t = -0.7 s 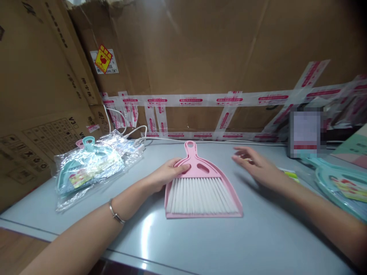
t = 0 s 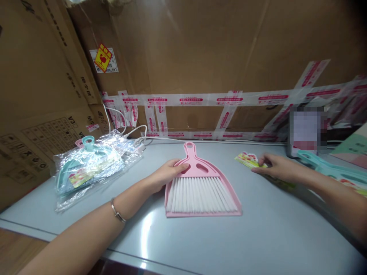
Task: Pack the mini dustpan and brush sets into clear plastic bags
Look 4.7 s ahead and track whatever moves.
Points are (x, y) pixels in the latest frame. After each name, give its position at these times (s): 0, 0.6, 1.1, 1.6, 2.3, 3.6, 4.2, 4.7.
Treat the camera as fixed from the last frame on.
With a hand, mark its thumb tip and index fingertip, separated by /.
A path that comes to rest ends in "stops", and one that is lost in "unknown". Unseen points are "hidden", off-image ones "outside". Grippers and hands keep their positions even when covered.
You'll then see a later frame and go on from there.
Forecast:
pink mini dustpan: (200, 188) (202, 187) (207, 187) (210, 171) (228, 159) (230, 191) (220, 177) (216, 173)
pink brush with white bristles: (197, 181) (199, 179) (204, 178) (205, 162) (221, 152) (222, 180) (212, 167) (210, 162)
yellow-green label card: (264, 170) (212, 194) (210, 191) (221, 171) (242, 162) (243, 182) (230, 174) (233, 173)
clear plastic bag: (113, 157) (113, 157) (113, 157) (113, 157) (126, 153) (173, 162) (188, 153) (205, 148)
left hand: (194, 164)/(192, 167) (196, 163)/(194, 165) (203, 183)/(200, 163) (201, 166)/(195, 152) (156, 159)/(161, 159) (164, 154)/(166, 158) (184, 163)/(189, 161) (209, 188)/(216, 177)
right hand: (251, 167)/(259, 164) (214, 188)/(203, 181) (209, 184)/(212, 175) (218, 166)/(214, 160) (236, 158)/(234, 148) (234, 174)/(226, 168) (225, 169)/(222, 161) (227, 168)/(220, 159)

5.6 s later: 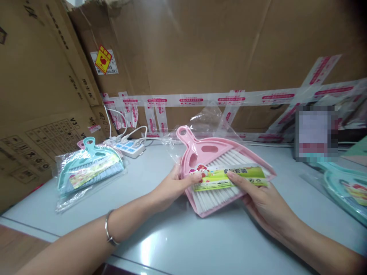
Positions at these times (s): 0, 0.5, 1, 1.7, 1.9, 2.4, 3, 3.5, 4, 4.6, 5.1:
pink mini dustpan: (221, 173) (207, 171) (205, 174) (208, 174) (205, 173) (211, 176) (212, 171) (212, 166) (207, 165) (206, 174) (206, 177)
pink brush with white bristles: (214, 163) (202, 162) (201, 167) (205, 167) (203, 167) (207, 170) (208, 166) (208, 162) (204, 161) (204, 169) (204, 171)
yellow-green label card: (229, 178) (206, 167) (207, 170) (209, 178) (204, 171) (213, 158) (216, 161) (214, 156) (211, 159) (210, 168) (211, 170)
clear plastic bag: (204, 151) (201, 158) (203, 166) (208, 169) (206, 168) (211, 171) (210, 169) (210, 168) (207, 166) (206, 173) (205, 175)
left hand: (204, 175)/(198, 157) (190, 171)/(191, 158) (189, 168)/(192, 165) (190, 171)/(192, 163) (185, 164)/(187, 160) (196, 203)/(197, 157) (190, 170)/(182, 158) (191, 184)/(196, 176) (184, 170)/(181, 178) (183, 177)/(179, 171) (207, 223)/(207, 185)
right hand: (227, 172)/(222, 163) (238, 160)/(245, 169) (234, 195)/(213, 166) (221, 174)/(217, 169) (220, 181)/(214, 168) (226, 170)/(222, 169) (233, 188)/(219, 172) (227, 173)/(240, 159) (231, 176)/(235, 183) (227, 181)/(227, 163) (227, 184)/(224, 168)

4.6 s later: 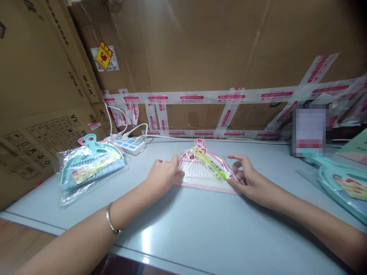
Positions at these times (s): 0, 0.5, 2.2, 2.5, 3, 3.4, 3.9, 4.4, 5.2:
pink mini dustpan: (206, 170) (206, 172) (205, 164) (205, 164) (211, 167) (203, 166) (204, 172) (195, 196) (173, 152)
pink brush with white bristles: (204, 164) (204, 166) (203, 159) (203, 159) (208, 161) (200, 162) (202, 166) (190, 172) (214, 160)
yellow-green label card: (210, 163) (210, 164) (219, 175) (222, 172) (243, 163) (264, 154) stops
clear plastic bag: (206, 168) (206, 169) hidden (93, 157) (101, 162) stops
left hand: (183, 172)/(180, 167) (207, 215)/(208, 180) unknown
right hand: (226, 176)/(226, 159) (227, 179)/(223, 164) (213, 169)/(216, 157) (227, 180)/(229, 185) (237, 156)/(233, 155) (190, 157)/(197, 154) (192, 159)/(198, 161) (188, 168)/(193, 170) (220, 165)/(203, 164)

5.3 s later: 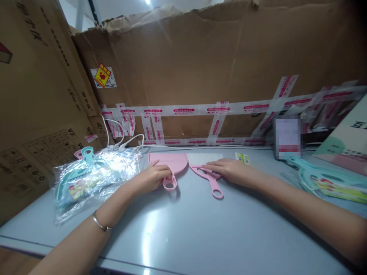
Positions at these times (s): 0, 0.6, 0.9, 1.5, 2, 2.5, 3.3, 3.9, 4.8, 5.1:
pink mini dustpan: (169, 163) (172, 162) (162, 159) stops
teal mini dustpan: (328, 183) (309, 175) (303, 172) (178, 156) (209, 167) (210, 168) (158, 146) (164, 159) (180, 167) (193, 198)
teal brush with blue bristles: (322, 179) (300, 165) (293, 161) (175, 150) (203, 163) (205, 164) (227, 140) (207, 163) (201, 155) (201, 155)
yellow-green label card: (339, 189) (314, 167) (308, 161) (183, 152) (229, 165) (226, 162) (241, 163) (248, 160) stops
clear plastic bag: (328, 186) (315, 181) (311, 179) (185, 163) (137, 134) (121, 152) stops
left hand: (162, 176)/(171, 182) (164, 166)/(174, 160) (176, 160)/(179, 154) (163, 151)/(161, 153) (121, 131)/(128, 141) (186, 165)/(181, 143) (158, 151)/(147, 146) (176, 174)/(168, 170) (138, 143)/(136, 154) (158, 154)/(156, 161)

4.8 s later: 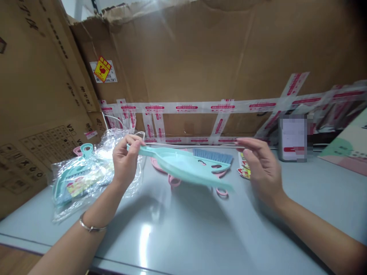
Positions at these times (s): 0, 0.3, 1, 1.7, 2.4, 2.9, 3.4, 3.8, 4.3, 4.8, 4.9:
teal mini dustpan: (186, 167) (205, 205) (196, 185) (194, 188) (181, 187) (195, 197) (196, 196) (195, 196) (199, 201) (200, 209) (200, 209)
teal brush with blue bristles: (212, 160) (212, 160) (212, 160) (214, 158) (220, 175) (201, 192) (199, 190) (197, 187) (195, 191) (197, 197) (197, 197)
left hand: (140, 140)/(137, 152) (160, 152)/(158, 160) (180, 172)/(185, 161) (178, 172)/(184, 165) (179, 167)/(184, 164) (193, 183)/(192, 168) (190, 177)/(191, 172) (186, 174)/(191, 168) (188, 174)/(192, 174) (189, 177)/(192, 179) (189, 177)/(192, 179)
right hand: (243, 151)/(234, 143) (219, 161)/(209, 160) (220, 160)/(214, 165) (222, 172)/(217, 171) (232, 158)/(233, 163) (210, 173)/(211, 170) (191, 226)/(183, 230) (202, 174)/(205, 158) (197, 173)/(197, 170) (194, 174)/(198, 182) (194, 174)/(197, 182)

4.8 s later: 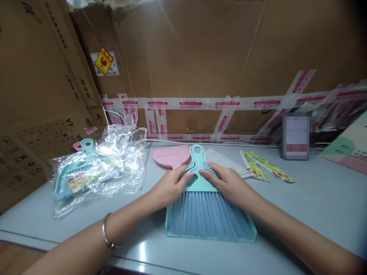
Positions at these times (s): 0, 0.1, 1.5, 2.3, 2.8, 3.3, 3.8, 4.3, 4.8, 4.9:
teal mini dustpan: (205, 205) (205, 205) (204, 189) (192, 162) (204, 168) (209, 172) (208, 176) (213, 165) (210, 165) (214, 164)
teal brush with blue bristles: (202, 193) (202, 193) (200, 178) (191, 155) (199, 159) (202, 162) (202, 164) (206, 155) (206, 156) (209, 155)
yellow-green label card: (274, 168) (274, 168) hidden (204, 168) (208, 173) (213, 175) (211, 177) (212, 174) (216, 171) (217, 169)
clear plastic bag: (123, 146) (123, 146) (123, 146) (123, 146) (123, 146) (126, 143) (194, 145) (198, 146) (195, 151) (199, 152)
left hand: (194, 173)/(196, 175) (194, 173)/(196, 175) (189, 163)/(190, 166) (194, 167)/(178, 154) (195, 167)/(186, 154) (146, 150)/(144, 148) (190, 175)/(202, 157) (197, 181)/(203, 155) (180, 153)/(181, 151) (192, 163)/(196, 160)

